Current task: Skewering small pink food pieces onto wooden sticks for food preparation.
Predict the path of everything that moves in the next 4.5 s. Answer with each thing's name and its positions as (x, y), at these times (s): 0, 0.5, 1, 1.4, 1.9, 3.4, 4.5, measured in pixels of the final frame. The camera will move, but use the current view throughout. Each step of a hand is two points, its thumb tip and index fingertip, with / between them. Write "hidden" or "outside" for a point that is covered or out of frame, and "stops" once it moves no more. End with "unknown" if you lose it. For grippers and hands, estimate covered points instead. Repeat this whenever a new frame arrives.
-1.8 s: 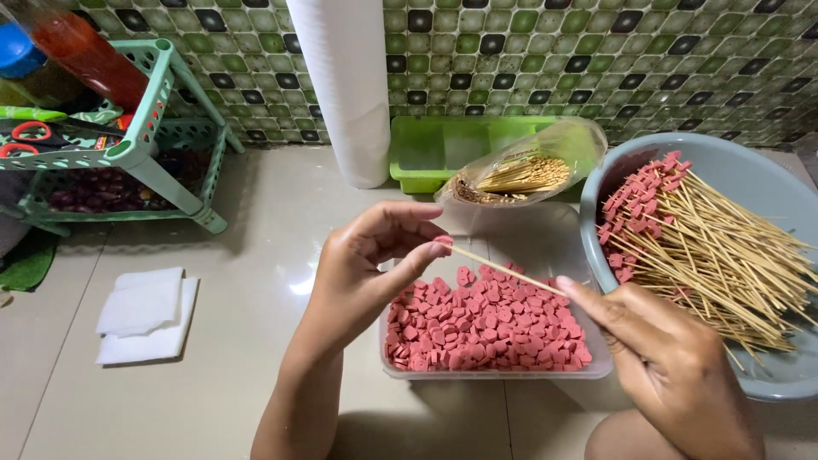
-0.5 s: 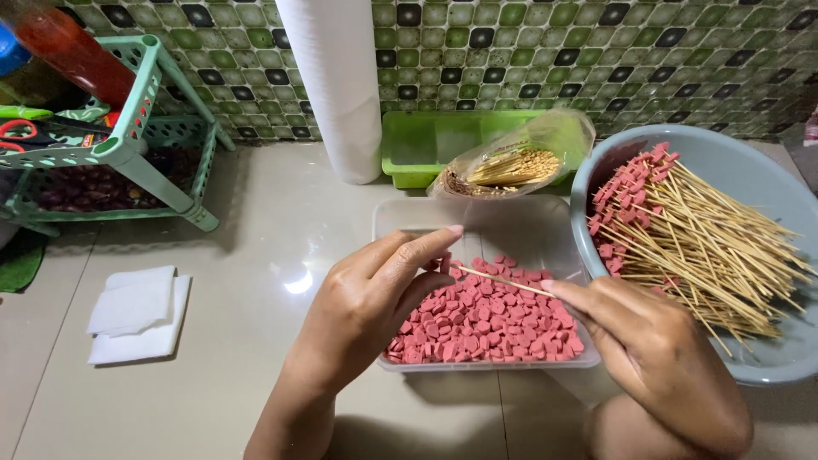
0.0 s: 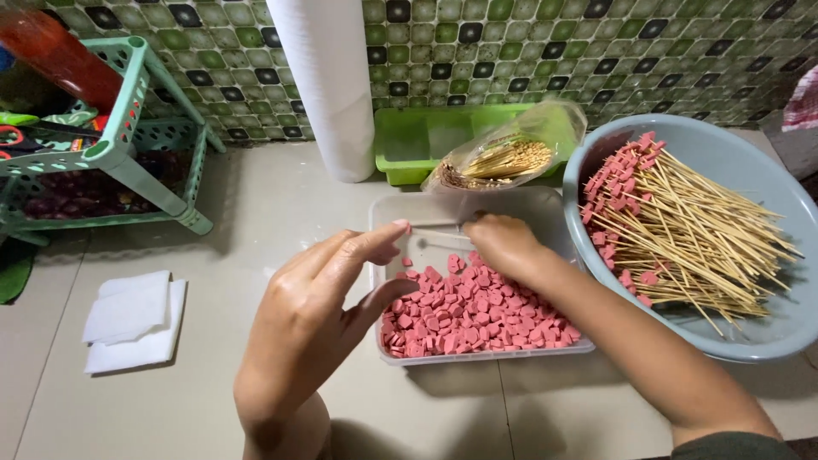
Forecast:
wooden skewer: hidden hidden hidden hidden hidden (497, 284) (546, 286)
small pink food piece: (421, 249) (400, 235) stops
left hand: (409, 284)/(402, 226) (400, 285)/(393, 234) (425, 289)/(420, 248) (426, 289)/(421, 250) (429, 294)/(423, 253) (445, 283)/(439, 286) (431, 278)/(436, 279)
right hand: (485, 239)/(477, 251) (470, 232)/(461, 237) (495, 174)/(489, 194) (517, 168)/(498, 178) (503, 167)/(493, 187) (575, 312)/(523, 278) (629, 317)/(583, 287)

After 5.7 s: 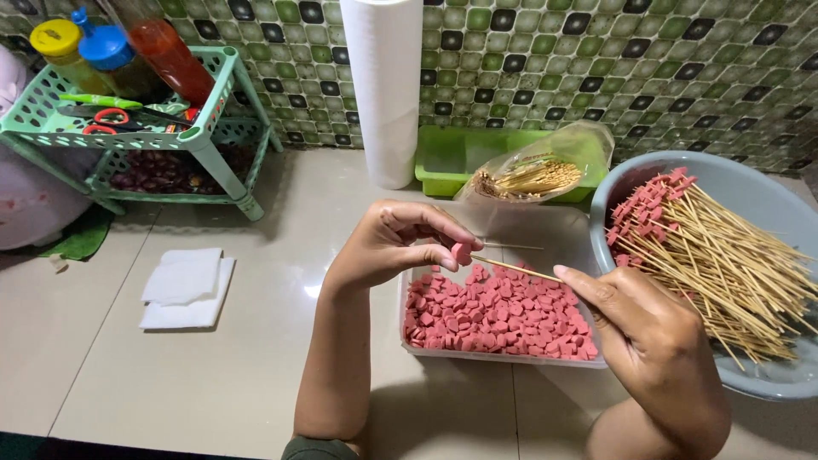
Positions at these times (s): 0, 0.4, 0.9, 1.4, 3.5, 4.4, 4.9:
wooden skewer: (524, 271) (527, 271) (480, 244) (467, 246) (479, 256) stops
wooden skewer: hidden hidden hidden hidden (574, 308) (546, 298) (557, 303)
small pink food piece: (460, 253) (466, 261) hidden hidden (429, 247) stops
left hand: (453, 263)/(471, 241) (479, 277)/(489, 253) (417, 266)/(415, 218) (424, 271)/(424, 231) (505, 302)/(495, 299) (433, 287)/(444, 284) (438, 279)/(434, 287)
right hand: (584, 304)/(558, 271) (581, 302)/(554, 269) (523, 262)/(513, 267) (488, 251)/(487, 256) (725, 298)/(723, 279) (618, 321)/(591, 292) (623, 324)/(594, 295)

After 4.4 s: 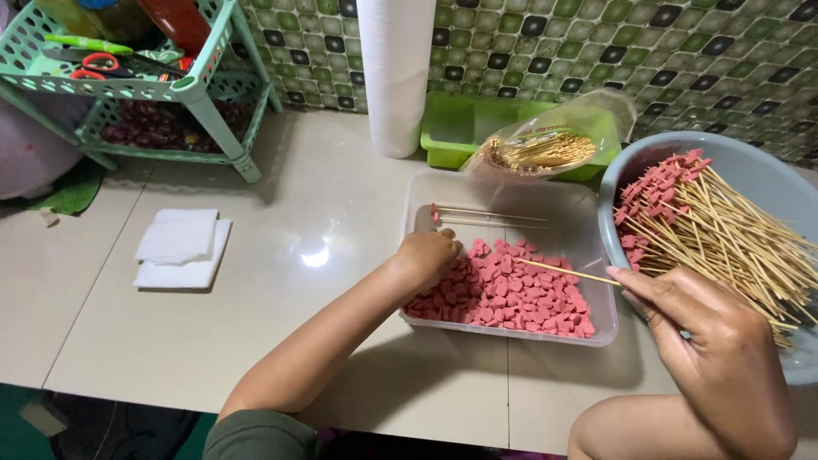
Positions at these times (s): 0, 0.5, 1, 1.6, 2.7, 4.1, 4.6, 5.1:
wooden skewer: (575, 273) (578, 276) (567, 257) (557, 254) (551, 257) (491, 218) stops
wooden skewer: hidden hidden hidden hidden hidden hidden (645, 193) (558, 237)
small pink food piece: hidden hidden (499, 219) (500, 236) (497, 249) (437, 211) hidden hidden
left hand: (438, 261)/(448, 258) (443, 253)/(438, 261) (495, 223)/(515, 203) (494, 256)/(513, 218) (460, 246)/(467, 194) (455, 268)/(463, 232) (479, 246)/(489, 192) (463, 248)/(439, 263)
right hand: (636, 302)/(610, 272) (641, 306)/(613, 276) (641, 287)/(605, 256) (624, 281)/(594, 251) (583, 270)/(580, 262) (529, 162)/(520, 173) (801, 213)/(776, 229) (597, 250)/(594, 247)

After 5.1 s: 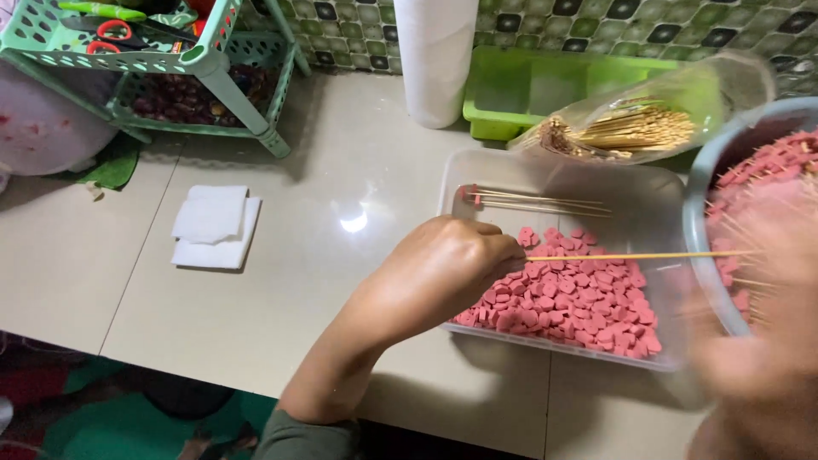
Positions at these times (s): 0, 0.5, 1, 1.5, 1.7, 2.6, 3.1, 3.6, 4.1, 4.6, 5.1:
wooden skewer: (633, 256) (595, 270) (590, 269) (583, 271) (584, 271) (544, 205) (506, 200) hidden hidden hidden hidden
small pink food piece: hidden hidden hidden (481, 246) (483, 247) (465, 192) (461, 193) hidden hidden hidden hidden
left hand: (506, 258)/(476, 277) (466, 264)/(463, 272) (466, 259)/(484, 228) (478, 255)/(482, 211) (477, 255)/(483, 211) (483, 290)/(491, 287) (482, 285)/(489, 284) (479, 282)/(485, 281) (488, 277)/(484, 285) (485, 275)/(481, 282) (477, 278)/(483, 284)
right hand: (687, 276)/(681, 269) (599, 290)/(569, 259) (595, 278)/(565, 253) (598, 286)/(561, 259) (595, 282)/(559, 257) (537, 213)/(532, 218) (525, 207)/(527, 212) (606, 160)/(620, 160) (645, 151)/(614, 175) (645, 148)/(610, 146) (607, 148)/(606, 131)

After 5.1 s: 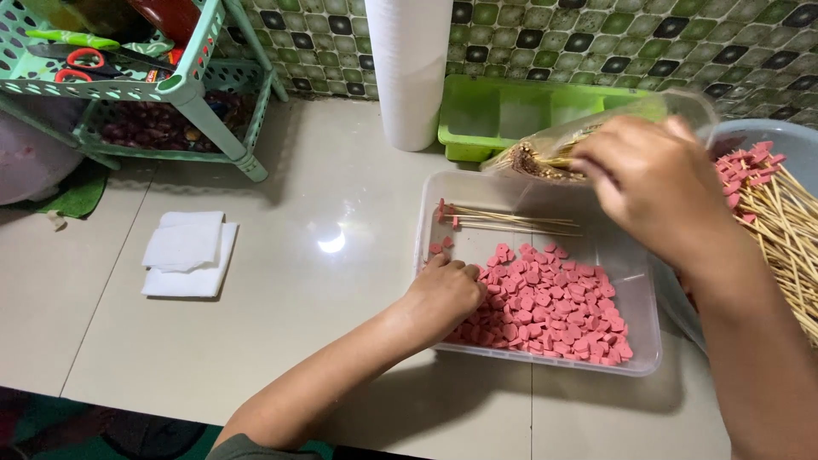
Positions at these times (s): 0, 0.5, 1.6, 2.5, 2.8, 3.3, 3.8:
wooden skewer: hidden (662, 269) (572, 285) (572, 296) (533, 258) (495, 220) (493, 220)
small pink food piece: hidden hidden hidden (493, 275) (479, 271) (446, 214) (446, 214)
left hand: (460, 295)/(466, 301) (498, 290)/(496, 279) (470, 267)/(482, 260) (486, 285)/(489, 266) (476, 280)/(477, 243) (471, 319)/(486, 310) (473, 303)/(485, 304)
right hand: (576, 169)/(574, 154) (799, 284)/(753, 289) (629, 315)/(589, 284) (617, 314)/(575, 285) (599, 290)/(588, 274) (517, 228)/(509, 234) (508, 225)/(509, 230)

